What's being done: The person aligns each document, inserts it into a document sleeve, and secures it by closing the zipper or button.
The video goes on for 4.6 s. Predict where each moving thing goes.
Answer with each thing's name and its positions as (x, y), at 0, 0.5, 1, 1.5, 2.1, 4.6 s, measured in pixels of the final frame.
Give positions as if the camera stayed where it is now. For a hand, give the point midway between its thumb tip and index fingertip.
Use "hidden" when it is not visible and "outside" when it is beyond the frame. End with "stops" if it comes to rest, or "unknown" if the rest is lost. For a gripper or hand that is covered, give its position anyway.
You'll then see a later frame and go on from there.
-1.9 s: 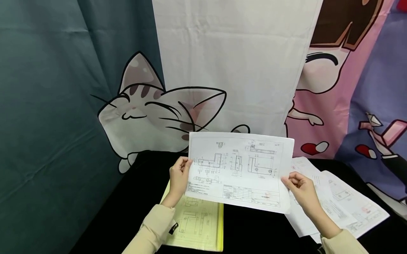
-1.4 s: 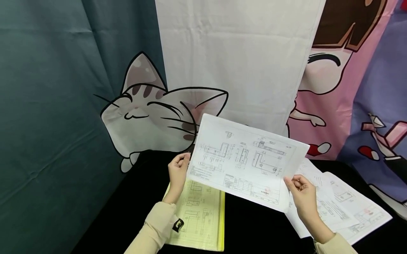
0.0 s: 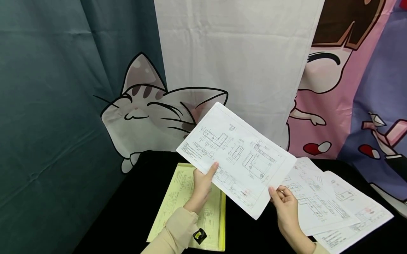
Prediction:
white technical drawing sheet: (237, 159) (233, 183) (236, 201) (239, 205) (259, 202) (266, 219)
left hand: (215, 161) (210, 175) (213, 188) (218, 190) (221, 188) (220, 204)

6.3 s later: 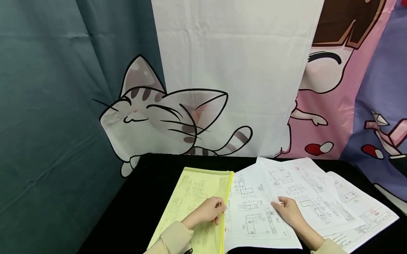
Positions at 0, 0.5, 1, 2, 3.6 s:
white technical drawing sheet: (252, 209) (258, 209) (260, 208) (247, 205) (205, 211)
right hand: (274, 203) (277, 202) (280, 200) (268, 199) (225, 214)

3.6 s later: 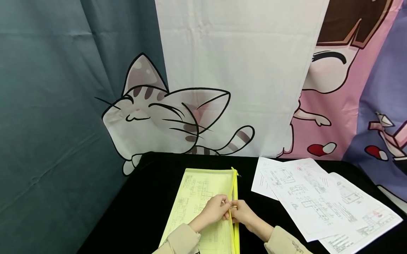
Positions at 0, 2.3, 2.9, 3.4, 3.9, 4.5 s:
white technical drawing sheet: (207, 210) (198, 211) stops
white technical drawing sheet: (312, 198) (275, 178) (252, 169) (246, 169) (247, 176) (246, 191)
left hand: (231, 209) (233, 200) (232, 177) (225, 176) (223, 178) (221, 189)
right hand: (226, 214) (316, 198) (293, 191) (284, 193) (282, 192) (280, 187)

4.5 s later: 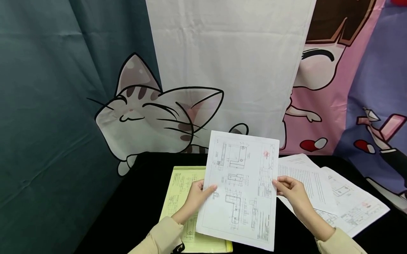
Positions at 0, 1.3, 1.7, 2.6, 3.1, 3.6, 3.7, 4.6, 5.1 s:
white technical drawing sheet: (240, 187) (251, 162) (250, 162) (229, 179) (229, 189) (227, 195) (227, 196) (237, 178) (233, 169)
left hand: (216, 186) (213, 183) (222, 183) (198, 191) (192, 192) (190, 187) (190, 187) (186, 184) (205, 181)
right hand: (273, 182) (281, 172) (280, 175) (280, 183) (273, 186) (271, 189) (271, 190) (281, 183) (275, 185)

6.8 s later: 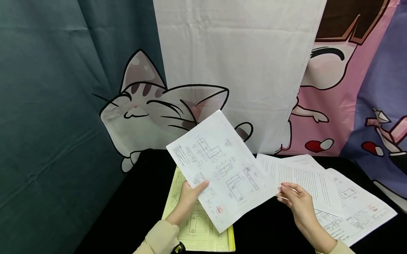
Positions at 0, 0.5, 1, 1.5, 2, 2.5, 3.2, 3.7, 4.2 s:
white technical drawing sheet: (222, 170) (236, 195) (241, 206) (252, 209) (268, 199) (273, 206) (274, 213) (270, 212) (264, 204)
left hand: (208, 180) (215, 195) (222, 203) (218, 208) (223, 208) (227, 206) (226, 202) (227, 202) (229, 205)
right hand: (282, 187) (276, 187) (264, 202) (272, 201) (288, 196) (290, 200) (289, 205) (281, 204) (279, 197)

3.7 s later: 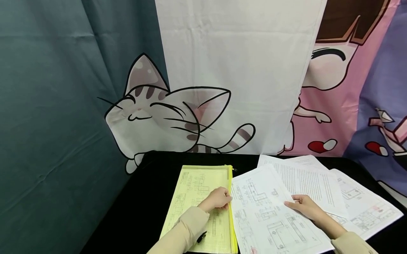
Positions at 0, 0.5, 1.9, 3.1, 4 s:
white technical drawing sheet: (273, 213) (267, 205) (270, 205) (252, 204) (210, 205)
right hand: (285, 205) (282, 197) (285, 196) (274, 209) (233, 204)

